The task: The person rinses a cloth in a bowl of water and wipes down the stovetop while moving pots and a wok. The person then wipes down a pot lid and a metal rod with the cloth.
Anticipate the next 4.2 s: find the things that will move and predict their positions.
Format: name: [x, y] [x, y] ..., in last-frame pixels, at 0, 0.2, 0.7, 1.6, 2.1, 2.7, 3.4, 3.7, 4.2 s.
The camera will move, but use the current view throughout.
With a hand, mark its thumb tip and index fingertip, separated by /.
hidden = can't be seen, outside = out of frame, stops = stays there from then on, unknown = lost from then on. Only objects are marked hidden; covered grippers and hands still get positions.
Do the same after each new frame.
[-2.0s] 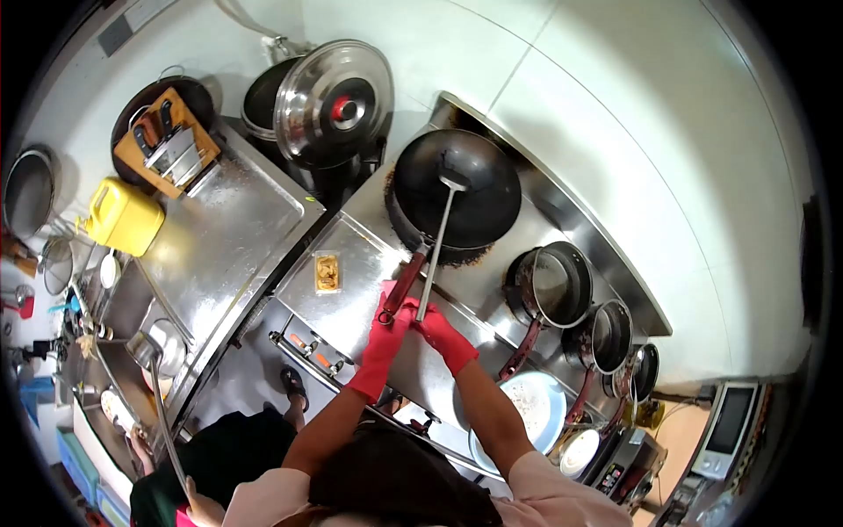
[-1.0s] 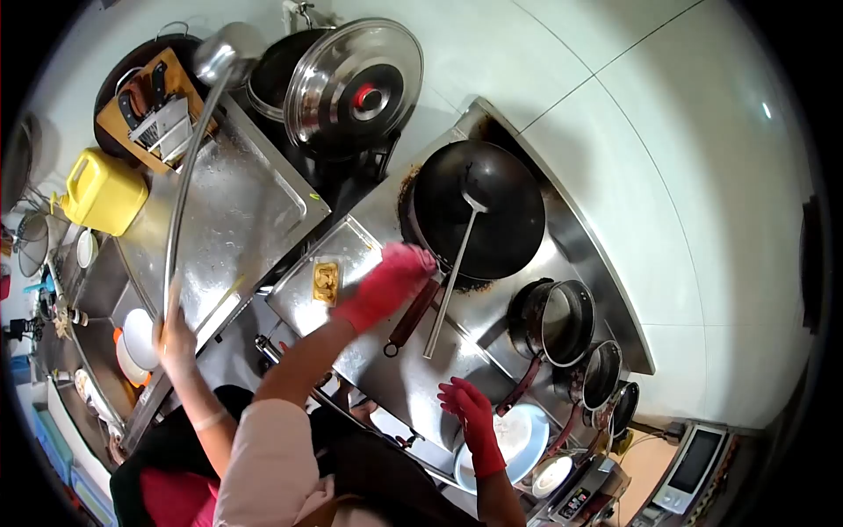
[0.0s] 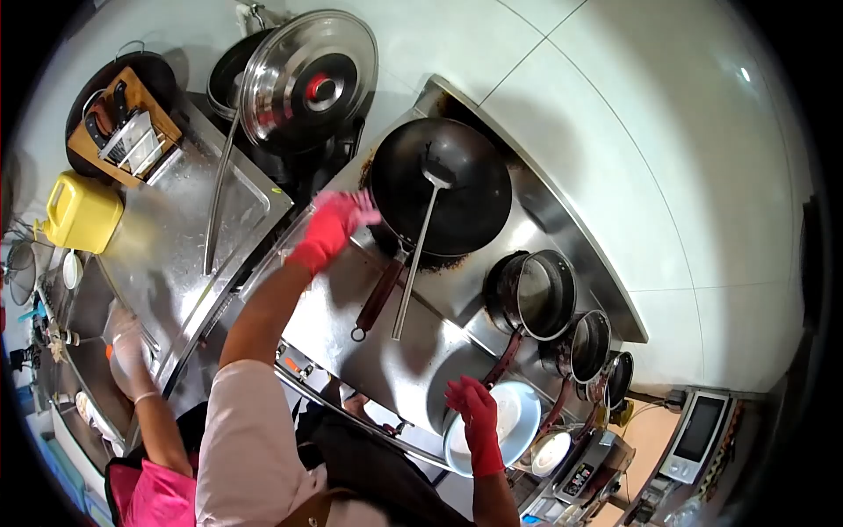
pink cleaning cloth: [350, 207] [367, 243] [361, 225] [374, 247] [359, 257] [367, 123] [360, 224] [358, 250] [367, 235]
left hand: [364, 225]/[365, 218] [372, 242]/[366, 242] [374, 238]/[379, 230] [383, 254]/[392, 246] [353, 253]/[358, 248] [357, 121]/[358, 117] [363, 233]/[369, 237] [350, 251]/[352, 243] [356, 229]/[353, 229]
right hand: [470, 389]/[462, 379] [469, 382]/[460, 373] [480, 386]/[471, 375] [476, 391]/[468, 382] [470, 379]/[464, 369] [481, 388]/[475, 382] [476, 381]/[469, 370] [482, 389]/[476, 378] [484, 409]/[478, 399]

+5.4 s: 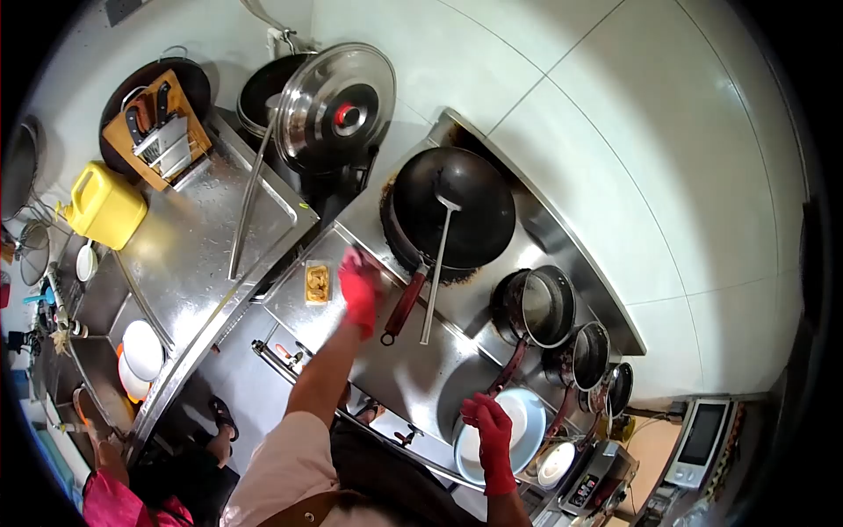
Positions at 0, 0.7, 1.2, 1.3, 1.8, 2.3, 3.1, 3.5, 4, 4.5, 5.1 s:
pink cleaning cloth: [358, 263] [430, 335] [445, 377] [467, 400] [511, 434] [492, 428] [500, 427] [493, 430] [494, 423] [493, 418] [502, 430]
left hand: [366, 260]/[371, 264] [430, 333]/[432, 339] [433, 380]/[437, 371] [453, 402]/[459, 392] [503, 440]/[509, 423] [488, 427]/[486, 413] [491, 407]/[496, 416] [482, 418]/[479, 411] [487, 408]/[490, 413] [484, 409]/[491, 411] [499, 438]/[486, 418]
right hand: [482, 407]/[477, 397] [481, 423]/[476, 411] [486, 445]/[482, 433] [491, 446]/[488, 434] [521, 438]/[516, 434] [508, 429]/[505, 429] [518, 431]/[506, 428] [516, 430]/[515, 428] [505, 429]/[498, 427] [505, 422]/[499, 422] [523, 428]/[522, 426]

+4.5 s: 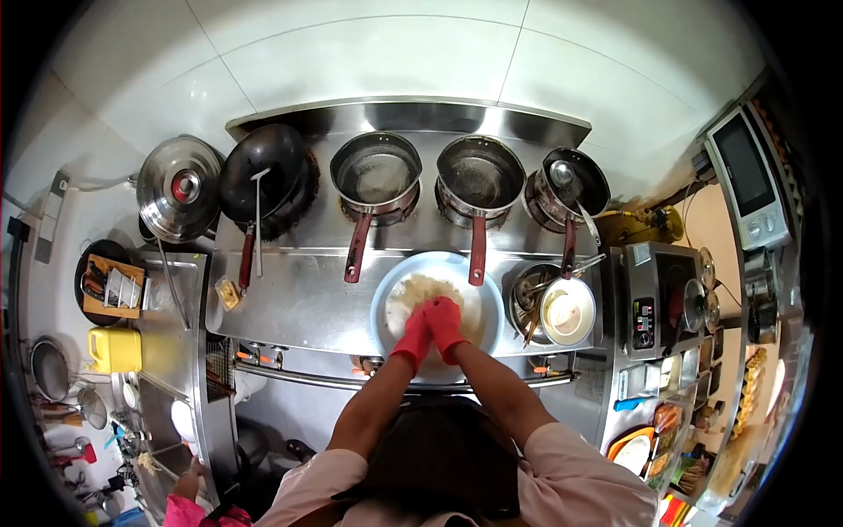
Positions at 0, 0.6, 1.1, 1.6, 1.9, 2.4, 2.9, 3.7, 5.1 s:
pink cleaning cloth: [427, 304] [427, 310] [438, 312] [434, 316] [432, 319] [441, 298] [431, 297] [420, 278] [450, 325]
left hand: [416, 301]/[432, 299] [429, 321]/[415, 309] [436, 327]/[438, 314] [442, 325]/[440, 316] [437, 318]/[441, 313] [448, 322]/[454, 306] [426, 308]/[424, 302] [415, 292]/[415, 272] [404, 272]/[445, 260]
right hand: [429, 301]/[432, 305] [443, 295]/[440, 293] [460, 306]/[458, 297] [428, 300]/[427, 297] [426, 301]/[420, 291] [439, 286]/[434, 288] [447, 304]/[440, 293] [435, 309]/[445, 296] [469, 296]/[444, 284]

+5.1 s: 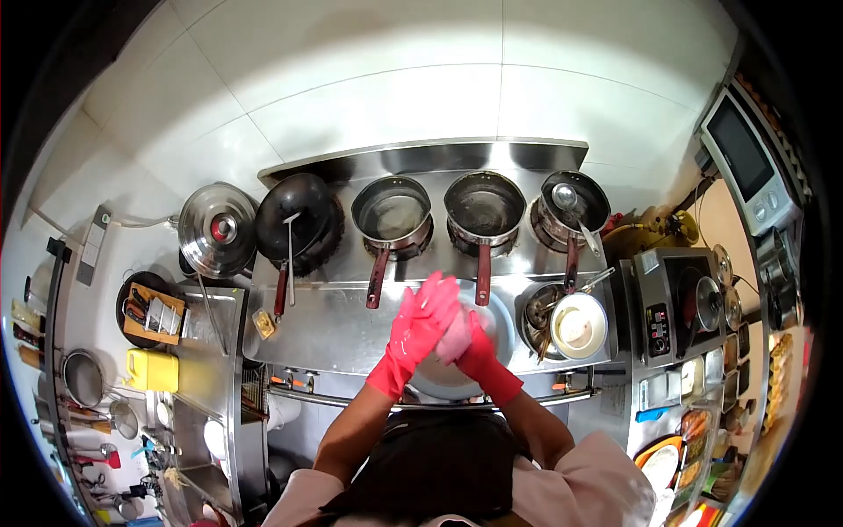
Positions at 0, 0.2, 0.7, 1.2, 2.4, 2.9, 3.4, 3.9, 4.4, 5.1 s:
pink cleaning cloth: [453, 337] [437, 315] [396, 257] [357, 201] [260, 181] [375, 181] [287, 189] [272, 201] [260, 191] [270, 266]
black wok with metal spatula: [292, 217] [292, 217] [292, 217] [292, 217] [237, 252] [231, 243] [229, 251] [213, 254] [210, 255] [206, 257]
left hand: [408, 291]/[443, 279] [417, 295]/[455, 279] [448, 320]/[442, 283] [277, 331]/[283, 339] [235, 328]/[236, 328] [225, 316]/[227, 318] [222, 329]/[224, 329] [209, 323]/[212, 327] [209, 326]/[211, 327] [210, 335]/[211, 338]
right hand: [471, 313]/[449, 303] [469, 315]/[454, 296] [457, 289]/[428, 272] [371, 177]/[358, 181] [265, 177]/[273, 180] [362, 165]/[375, 168] [281, 187]/[293, 192] [266, 203]/[271, 203] [259, 197]/[264, 195] [259, 278]/[265, 276]

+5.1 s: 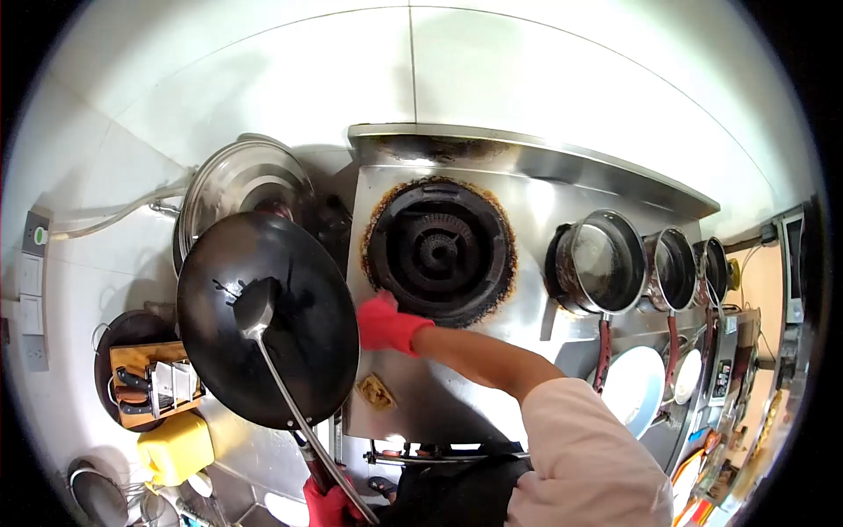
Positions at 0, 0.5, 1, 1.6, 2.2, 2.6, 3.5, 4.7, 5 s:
pink cleaning cloth: [377, 306] [513, 313] [520, 249] [374, 177] [377, 177] [368, 195] [529, 190] [364, 192] [371, 268]
black wok with metal spatula: [267, 320] [297, 363] [312, 350] [280, 297] [265, 311] [265, 293] [306, 288] [289, 295] [304, 309]
left hand: [344, 481]/[341, 480] [361, 493]/[364, 494] [370, 489]/[368, 487] [350, 472]/[349, 463] [345, 477]/[344, 468] [344, 468]/[346, 461] [352, 464]/[353, 458] [346, 469]/[344, 464] [354, 473]/[352, 470]
right hand: [361, 328]/[368, 321] [512, 306]/[516, 295] [521, 251]/[520, 246] [370, 177]/[377, 178] [353, 190]/[354, 192] [360, 189]/[364, 196] [517, 181]/[520, 186] [362, 203]/[364, 201] [356, 305]/[349, 297]

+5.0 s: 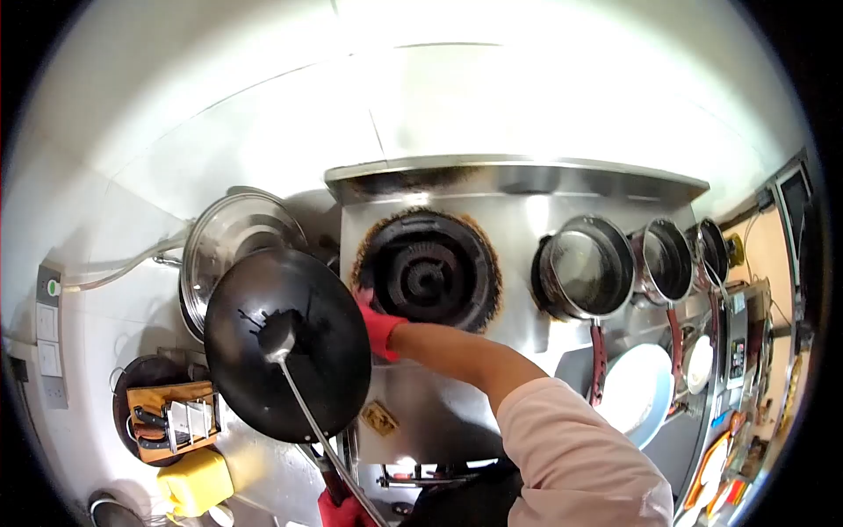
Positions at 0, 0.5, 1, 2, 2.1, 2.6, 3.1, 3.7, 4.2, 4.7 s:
pink cleaning cloth: [362, 302] [511, 345] [526, 191] [569, 165] [466, 166] [602, 194] [453, 198] [437, 278] [419, 360] [500, 344]
black wok with metal spatula: [287, 345] [315, 342] [315, 330] [323, 317] [326, 318] [334, 308] [321, 305] [288, 330] [329, 324] [428, 268]
left hand: [357, 493]/[355, 491] [382, 497]/[380, 496] [373, 489]/[371, 485] [367, 473]/[365, 477] [367, 472]/[367, 473] [379, 461]/[376, 466] [370, 458]/[367, 458] [350, 472]/[347, 468] [379, 480]/[377, 478] [430, 411]/[427, 412]
right hand: [352, 338]/[344, 331] [505, 350]/[503, 341] [524, 181]/[530, 175] [557, 161]/[555, 165] [461, 178]/[460, 165] [596, 182]/[595, 186] [445, 212]/[448, 214] [321, 257]/[330, 255] [418, 364]/[416, 361] [498, 352]/[494, 340]

